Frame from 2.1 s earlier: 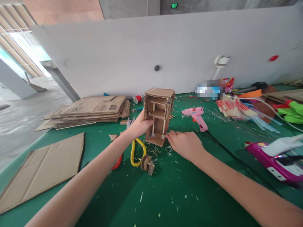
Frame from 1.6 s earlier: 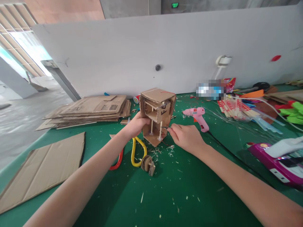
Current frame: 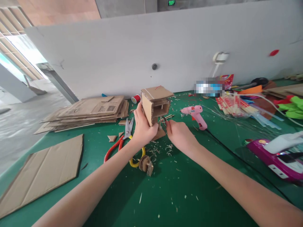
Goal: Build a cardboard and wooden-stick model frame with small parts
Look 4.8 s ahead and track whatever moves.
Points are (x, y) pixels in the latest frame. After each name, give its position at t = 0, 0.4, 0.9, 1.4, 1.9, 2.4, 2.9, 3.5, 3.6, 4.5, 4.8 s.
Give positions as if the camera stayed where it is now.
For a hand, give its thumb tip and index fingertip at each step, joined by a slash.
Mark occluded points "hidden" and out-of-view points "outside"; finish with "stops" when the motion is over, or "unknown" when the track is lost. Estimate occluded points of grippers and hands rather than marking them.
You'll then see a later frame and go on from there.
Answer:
cardboard and wooden-stick model frame: (155, 112) (155, 112) (155, 112) (156, 112) (155, 112) (156, 112) (156, 112) (155, 112) (156, 112) (156, 111) (149, 111)
left hand: (154, 125)/(145, 101) (154, 124)/(146, 103) (154, 124)/(147, 103) (154, 125)/(148, 104) (154, 125)/(147, 104) (154, 125)/(148, 105) (154, 125)/(147, 103) (154, 124)/(147, 103) (154, 125)/(147, 103) (154, 124)/(147, 102) (147, 120)/(148, 111)
right hand: (168, 122)/(168, 130) (165, 122)/(166, 131) (163, 123)/(164, 131) (166, 128)/(166, 133) (163, 125)/(164, 132) (167, 133)/(165, 135) (165, 126)/(166, 134) (170, 133)/(167, 135) (169, 131)/(168, 134) (172, 128)/(173, 134) (167, 130)/(172, 136)

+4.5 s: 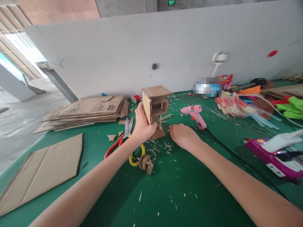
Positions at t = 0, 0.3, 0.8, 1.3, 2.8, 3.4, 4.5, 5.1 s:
cardboard and wooden-stick model frame: (155, 111) (148, 111) (149, 111) (149, 111) (151, 112) (151, 112) (152, 112) (153, 117)
left hand: (153, 124)/(147, 102) (147, 120)/(147, 111) (147, 120)/(150, 112) (146, 120)/(148, 113) (148, 120)/(149, 107) (147, 120)/(148, 107) (147, 120)/(150, 111) (150, 113)/(151, 115)
right hand: (171, 127)/(172, 133) (167, 130)/(171, 136) (161, 130)/(166, 133) (163, 130)/(168, 133) (165, 134)/(165, 138) (165, 132)/(167, 137) (165, 128)/(171, 133) (162, 123)/(168, 129)

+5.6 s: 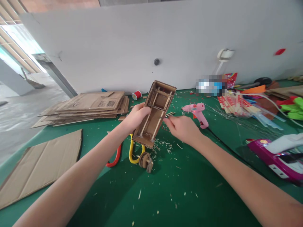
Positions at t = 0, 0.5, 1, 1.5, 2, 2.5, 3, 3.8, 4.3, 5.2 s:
cardboard and wooden-stick model frame: (154, 114) (153, 114) (152, 114) (154, 114) (157, 111) (159, 109) (161, 111) (160, 111) (160, 110) (157, 110)
left hand: (151, 111)/(152, 113) (150, 111)/(151, 113) (150, 112)/(151, 113) (152, 106)/(152, 107) (154, 103)/(151, 99) (158, 114)/(152, 99) (158, 116)/(152, 99) (158, 117)/(152, 99) (158, 116)/(152, 98) (151, 112)/(151, 97)
right hand: (164, 121)/(170, 129) (163, 124)/(169, 130) (163, 125)/(169, 131) (164, 126)/(168, 134) (161, 122)/(160, 132) (156, 122)/(155, 128) (158, 133)/(156, 137) (156, 125)/(154, 132) (156, 127)/(152, 130) (165, 125)/(166, 131)

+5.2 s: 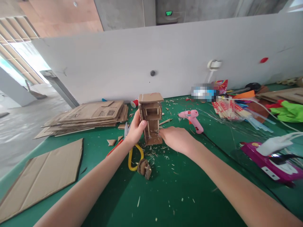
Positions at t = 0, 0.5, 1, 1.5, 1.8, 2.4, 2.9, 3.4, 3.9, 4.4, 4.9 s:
cardboard and wooden-stick model frame: (151, 119) (154, 118) (156, 117) (158, 118) (158, 118) stops
left hand: (146, 121)/(146, 107) (148, 116)/(148, 104) (155, 111)/(155, 105) (156, 110)/(156, 105) (159, 112)/(157, 105) (160, 111)/(158, 106) (162, 111)/(161, 107) (159, 110)/(160, 106) (159, 111)/(160, 107) (159, 111)/(159, 108) (159, 111)/(156, 106)
right hand: (160, 133)/(162, 137) (155, 131)/(160, 135) (157, 127)/(162, 131) (157, 128)/(161, 132) (155, 136)/(160, 140) (155, 132)/(158, 136) (154, 133)/(156, 139) (153, 137)/(156, 142) (152, 136)/(155, 141) (151, 138)/(154, 143) (153, 137)/(157, 142)

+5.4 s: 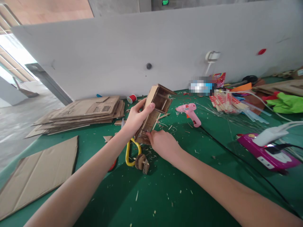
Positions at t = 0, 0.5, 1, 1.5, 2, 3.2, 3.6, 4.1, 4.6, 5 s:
right hand: (148, 133)/(153, 137) (148, 137)/(153, 139) (151, 132)/(154, 136) (158, 130)/(158, 133) (155, 133)/(152, 133) (153, 131)/(150, 133) (156, 138)/(152, 138) (154, 137)/(151, 137) (155, 141)/(151, 139) (150, 127)/(149, 133)

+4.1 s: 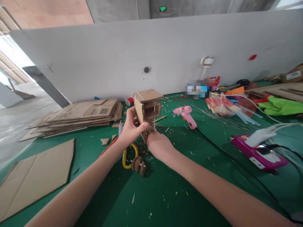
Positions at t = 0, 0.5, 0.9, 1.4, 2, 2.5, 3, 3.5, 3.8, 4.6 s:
cardboard and wooden-stick model frame: (148, 115) (147, 114) (147, 114) (147, 115) (146, 114) (146, 115) (146, 115) (146, 116) (144, 115) (142, 111)
left hand: (148, 122)/(140, 110) (147, 122)/(140, 109) (147, 122)/(140, 110) (148, 122)/(140, 109) (147, 123)/(140, 109) (147, 123)/(139, 108) (147, 122)/(139, 109) (141, 121)/(139, 106) (137, 120)/(139, 105) (151, 119)/(135, 107)
right hand: (150, 139)/(147, 139) (151, 143)/(148, 141) (146, 129)/(146, 135) (148, 136)/(146, 138) (145, 132)/(145, 138) (146, 134)/(145, 137) (151, 143)/(147, 142) (152, 131)/(153, 133) (150, 126)/(155, 127) (150, 126)/(149, 130)

